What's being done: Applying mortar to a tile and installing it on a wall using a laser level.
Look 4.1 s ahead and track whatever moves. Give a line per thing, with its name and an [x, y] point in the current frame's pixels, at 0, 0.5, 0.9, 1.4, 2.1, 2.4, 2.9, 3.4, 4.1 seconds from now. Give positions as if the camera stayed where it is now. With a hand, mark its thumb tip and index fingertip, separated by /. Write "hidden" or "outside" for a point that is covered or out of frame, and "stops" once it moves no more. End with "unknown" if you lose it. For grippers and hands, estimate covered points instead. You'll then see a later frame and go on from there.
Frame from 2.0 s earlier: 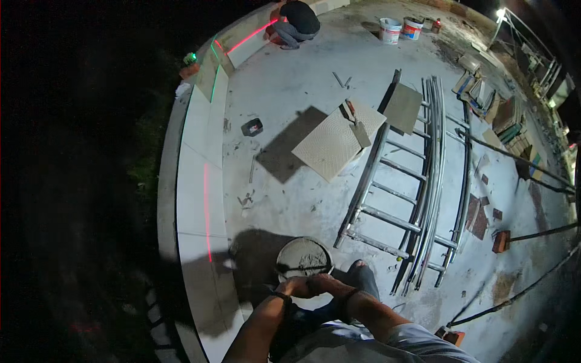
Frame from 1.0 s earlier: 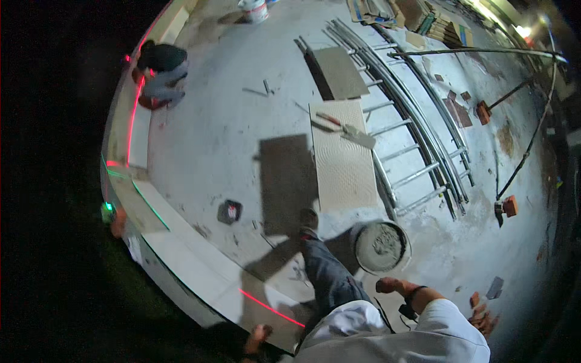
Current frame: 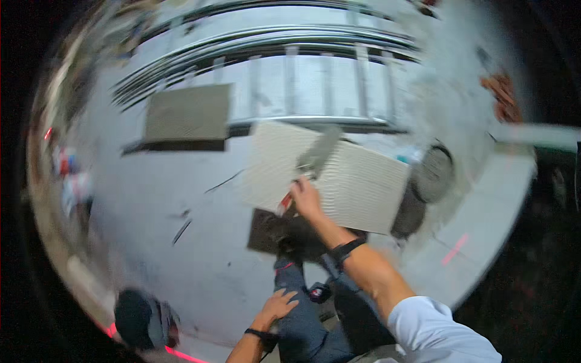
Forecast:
steel trowel with red handle: [310, 167] [452, 217] [441, 188] [425, 193] [441, 224] [376, 225] [457, 203] [427, 192] [451, 206]
left hand: [297, 304]/[294, 292] [285, 308]/[274, 303] [319, 313]/[314, 314] [313, 311]/[310, 310] [277, 294]/[274, 300] [253, 301]/[250, 307] [264, 299]/[262, 304] [291, 305]/[278, 304] [282, 292]/[275, 301]
right hand: [294, 186]/[298, 179] [448, 242]/[449, 239] [447, 203]/[447, 200] [418, 208]/[421, 208] [428, 246]/[429, 242] [366, 252]/[374, 245] [461, 223]/[461, 221] [428, 205]/[427, 204] [445, 225]/[447, 221]

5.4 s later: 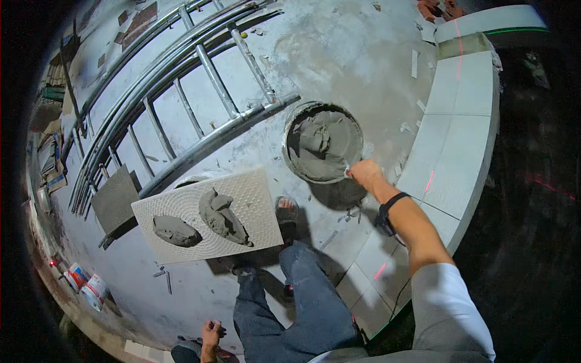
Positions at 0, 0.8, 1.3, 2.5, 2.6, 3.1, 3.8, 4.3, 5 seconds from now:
steel trowel with red handle: [341, 169] [321, 174] [336, 202] [340, 139] [349, 140] [318, 159] [323, 196] [233, 253] [201, 260]
left hand: [218, 322]/[219, 325] [222, 314]/[224, 318] [203, 317]/[204, 319] [218, 321]/[220, 324] [219, 326]/[219, 327] [232, 340]/[232, 342] [195, 316]/[192, 321] [165, 312]/[165, 310] [161, 286]/[157, 286]
right hand: [356, 175]/[358, 174] [323, 196]/[327, 192] [334, 225]/[340, 221] [378, 156]/[382, 154] [376, 154]/[380, 151] [321, 171]/[324, 168] [320, 218]/[325, 215] [239, 283]/[239, 274] [204, 289]/[205, 283]

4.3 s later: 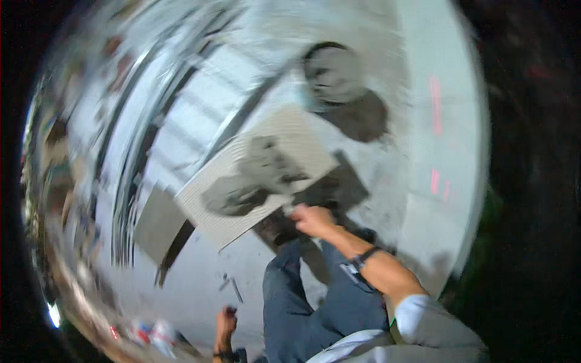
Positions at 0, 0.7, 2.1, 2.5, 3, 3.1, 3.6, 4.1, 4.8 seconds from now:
steel trowel with red handle: [280, 193] [249, 215] [267, 191] [335, 85] [313, 88] [320, 91] [313, 142] [305, 151] [356, 152]
left hand: [231, 314]/[230, 311] [215, 276]/[211, 279] [222, 290]/[222, 293] [248, 293]/[249, 297] [247, 295]/[252, 299] [245, 289]/[249, 292] [241, 301]/[244, 305] [252, 320]/[252, 323] [249, 302]/[251, 305]
right hand: [297, 224]/[294, 216] [262, 253]/[261, 246] [271, 221]/[272, 215] [351, 94]/[357, 94] [316, 102]/[320, 103] [318, 105]/[322, 106] [317, 180]/[322, 169] [320, 188]/[326, 179] [349, 162]/[351, 157]

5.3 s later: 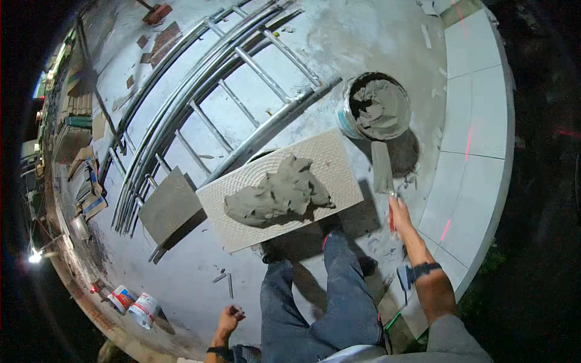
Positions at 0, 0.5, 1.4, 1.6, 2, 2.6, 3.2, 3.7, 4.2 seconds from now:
steel trowel with red handle: [385, 181] [266, 234] [319, 211] [298, 229] [252, 248] [241, 230] [287, 218] [248, 215] [335, 201]
left hand: [242, 310]/[241, 310] [216, 310]/[218, 314] [225, 313]/[226, 317] [228, 317]/[229, 320] [231, 313]/[232, 315] [234, 317]/[236, 320] [237, 316]/[239, 318] stops
right hand: [391, 197]/[389, 205] [277, 247]/[273, 256] [325, 221]/[332, 225] [311, 242]/[304, 251] [264, 261]/[263, 268] [253, 239]/[252, 248] [295, 239]/[307, 235] [256, 232]/[265, 233] [330, 207]/[330, 215]

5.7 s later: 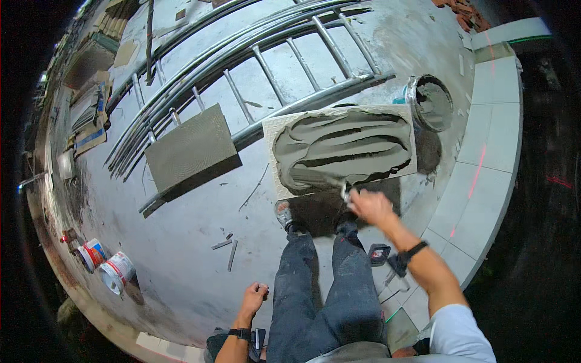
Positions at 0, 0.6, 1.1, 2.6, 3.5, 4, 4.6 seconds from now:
steel trowel with red handle: [334, 185] [306, 164] [327, 152] [267, 192] [317, 206] [289, 215] [329, 214]
left hand: [265, 286]/[266, 290] [270, 286]/[271, 291] [263, 283]/[264, 288] [272, 300]/[274, 303] [281, 303]/[283, 306] [278, 296]/[279, 300] [280, 300]/[280, 305]
right hand: [350, 205]/[356, 197] [318, 177]/[315, 189] [340, 164]/[343, 176] [279, 198]/[290, 192] [334, 231]/[341, 226] [304, 228]/[312, 223] [343, 231]/[350, 226]

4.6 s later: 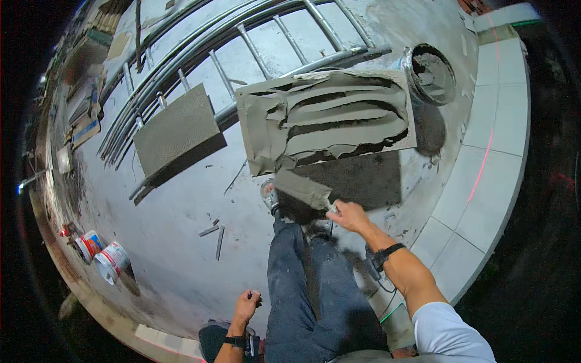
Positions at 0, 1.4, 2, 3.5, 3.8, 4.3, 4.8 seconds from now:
steel trowel with red handle: [311, 195] [292, 189] [411, 161] [404, 150] [409, 95] [382, 78] [386, 80]
left hand: [257, 293]/[257, 298] [243, 281]/[243, 286] [239, 269]/[239, 274] [338, 250]/[337, 257] [339, 254]/[337, 261] [302, 303]/[303, 309] [262, 273]/[264, 280]
right hand: [327, 215]/[336, 210] [301, 210]/[302, 213] [425, 185]/[432, 180] [435, 160]/[433, 156] [431, 113]/[431, 111] [412, 80]/[409, 77] [404, 101]/[405, 100]

